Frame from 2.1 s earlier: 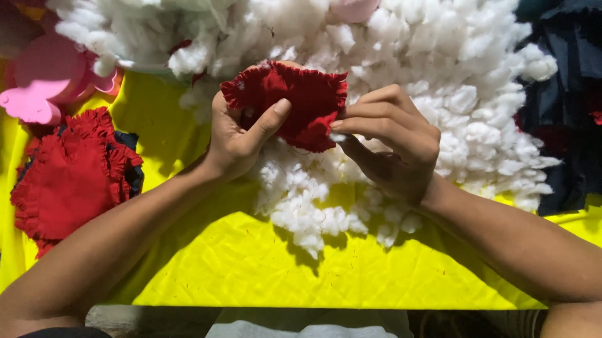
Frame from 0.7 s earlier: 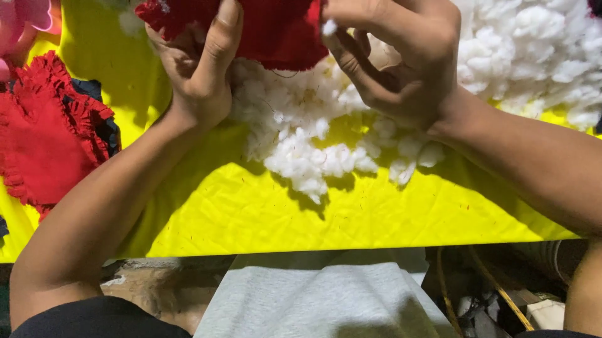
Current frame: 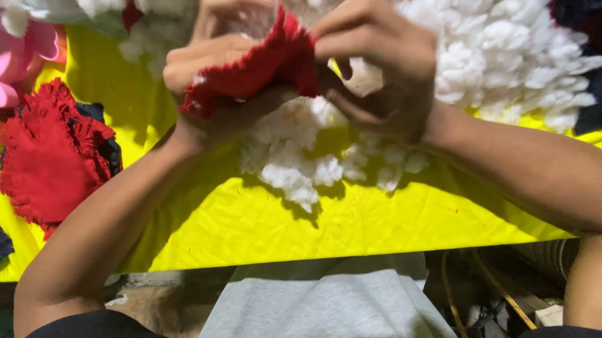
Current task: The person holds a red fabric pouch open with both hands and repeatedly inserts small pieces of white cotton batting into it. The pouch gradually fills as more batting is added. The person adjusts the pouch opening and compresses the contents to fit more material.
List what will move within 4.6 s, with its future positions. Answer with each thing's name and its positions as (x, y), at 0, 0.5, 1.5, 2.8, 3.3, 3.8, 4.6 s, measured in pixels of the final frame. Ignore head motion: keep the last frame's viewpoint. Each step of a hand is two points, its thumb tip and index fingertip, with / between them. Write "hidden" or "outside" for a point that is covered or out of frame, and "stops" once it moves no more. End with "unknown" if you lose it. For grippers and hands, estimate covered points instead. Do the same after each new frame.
red frilled fabric pouch: (256, 70) (242, 64) (259, 71) (247, 82) (274, 106) (228, 39) (236, 54)
left hand: (293, 86)/(273, 64) (279, 57)/(269, 57) (277, 74)/(282, 69) (269, 82)/(244, 66) (307, 102)/(289, 52) (233, 37)/(237, 9) (244, 55)/(251, 11)
right hand: (316, 71)/(308, 56) (302, 71)/(306, 65) (296, 97)/(296, 91) (323, 57)/(302, 44) (297, 80)/(295, 64) (334, 43)/(349, 65) (303, 66)/(299, 62)

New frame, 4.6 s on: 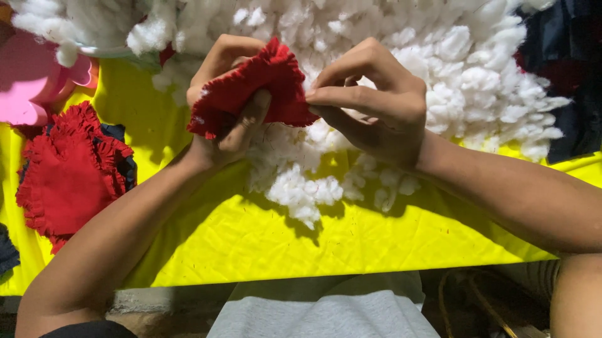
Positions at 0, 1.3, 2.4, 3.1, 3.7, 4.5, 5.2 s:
red frilled fabric pouch: (256, 89) (283, 124) (257, 108) (258, 103) (260, 111) (259, 100) (257, 99)
left hand: (263, 90)/(270, 55) (261, 143)/(318, 108) (207, 104)/(273, 93) (221, 90)/(261, 74) (233, 97)/(283, 89) (229, 89)/(279, 69) (222, 82)/(275, 65)
right hand: (311, 100)/(308, 97) (316, 137)/(310, 76) (316, 94)/(312, 63) (336, 98)/(340, 92) (324, 90)/(326, 91) (308, 104)/(309, 99) (300, 122)/(301, 115)

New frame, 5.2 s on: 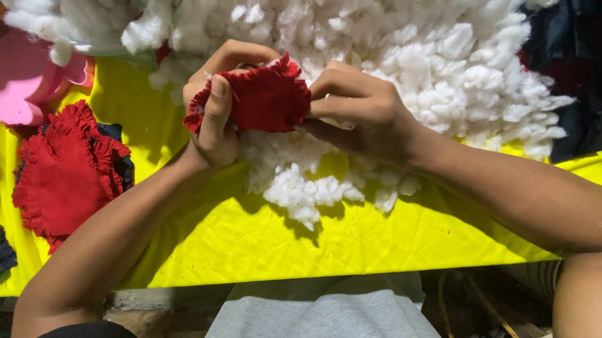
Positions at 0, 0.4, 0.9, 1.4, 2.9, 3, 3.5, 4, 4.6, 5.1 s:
red frilled fabric pouch: (256, 99) (263, 109) (260, 95) (256, 105) (249, 88) (252, 91) (252, 106) (252, 108) (252, 110) (250, 95)
left hand: (219, 82)/(274, 63) (226, 83)/(287, 86) (248, 86)/(275, 79) (248, 94)/(271, 110) (234, 84)/(253, 81) (238, 86)/(264, 92) (286, 127)/(292, 103) (295, 116)/(296, 98) (289, 100)/(297, 88) (293, 104)/(286, 91)
right hand: (299, 122)/(300, 114) (315, 135)/(317, 136) (334, 116)/(316, 98) (305, 99)/(306, 91) (335, 134)/(314, 95) (332, 134)/(312, 100) (311, 116)/(312, 107) (300, 116)/(303, 101) (295, 143)/(295, 116) (304, 98)/(304, 92)

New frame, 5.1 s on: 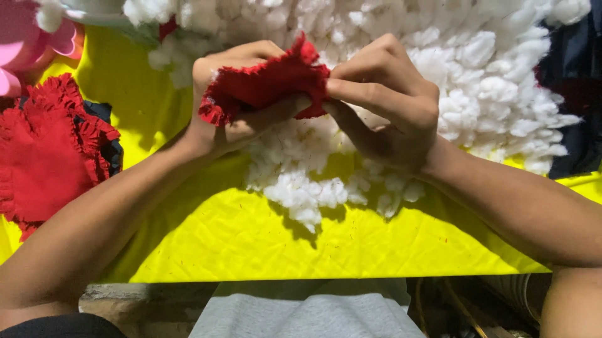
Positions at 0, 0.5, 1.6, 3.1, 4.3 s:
red frilled fabric pouch: (265, 86) (276, 95) (288, 76) (249, 48) (271, 90)
left hand: (309, 100)/(303, 85) (314, 117)/(312, 93) (306, 107)/(293, 83) (245, 80)/(219, 58) (251, 81)/(271, 113)
right hand: (323, 95)/(324, 88) (314, 111)/(339, 41) (328, 102)/(348, 56) (303, 100)/(309, 75) (321, 96)/(332, 78)

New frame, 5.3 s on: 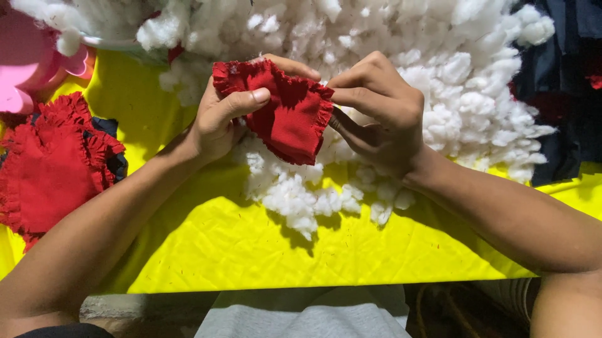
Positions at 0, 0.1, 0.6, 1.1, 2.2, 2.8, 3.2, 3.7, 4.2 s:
red frilled fabric pouch: (280, 107) (281, 105) (275, 98) (269, 83) (294, 110) (293, 105) (309, 128) (319, 132) (322, 126)
small white cotton tuft: hidden hidden (363, 86) (325, 109) hidden hidden hidden hidden hidden
left hand: (267, 95)/(306, 78) (265, 94)/(277, 92) (260, 86)/(227, 102) (245, 80)/(247, 87) (297, 113)/(305, 110) (296, 114)/(293, 117) (314, 146)/(312, 133) (314, 150)/(310, 135) (309, 136)/(294, 139)
right hand: (317, 104)/(323, 96) (317, 101)/(323, 94) (367, 90)/(363, 85) (325, 107)/(333, 102) (314, 115)/(345, 58) (325, 119)/(348, 60) (315, 124)/(341, 71) (322, 132)/(341, 83) (315, 129)/(340, 73)

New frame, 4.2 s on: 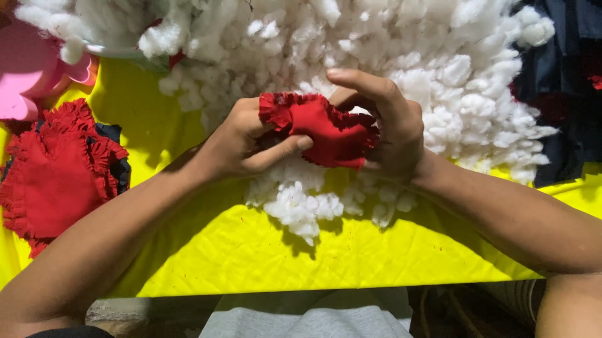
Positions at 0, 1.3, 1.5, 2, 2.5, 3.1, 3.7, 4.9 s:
red frilled fabric pouch: (322, 129) (263, 54) (273, 68) (276, 71) (289, 85) (289, 87) (285, 77) (297, 107)
left hand: (309, 138)/(293, 141) (244, 63)/(250, 92) (253, 75)/(231, 110) (266, 86)/(246, 111) (286, 98)/(295, 92) (287, 96)/(295, 86) (282, 89)/(283, 95) (278, 100)/(312, 74)
right hand: (315, 132)/(339, 76) (310, 113)/(321, 87) (320, 98)/(327, 94) (346, 111)/(362, 109) (334, 116)/(354, 73) (308, 133)/(338, 61) (307, 121)/(339, 59) (331, 134)/(348, 58)

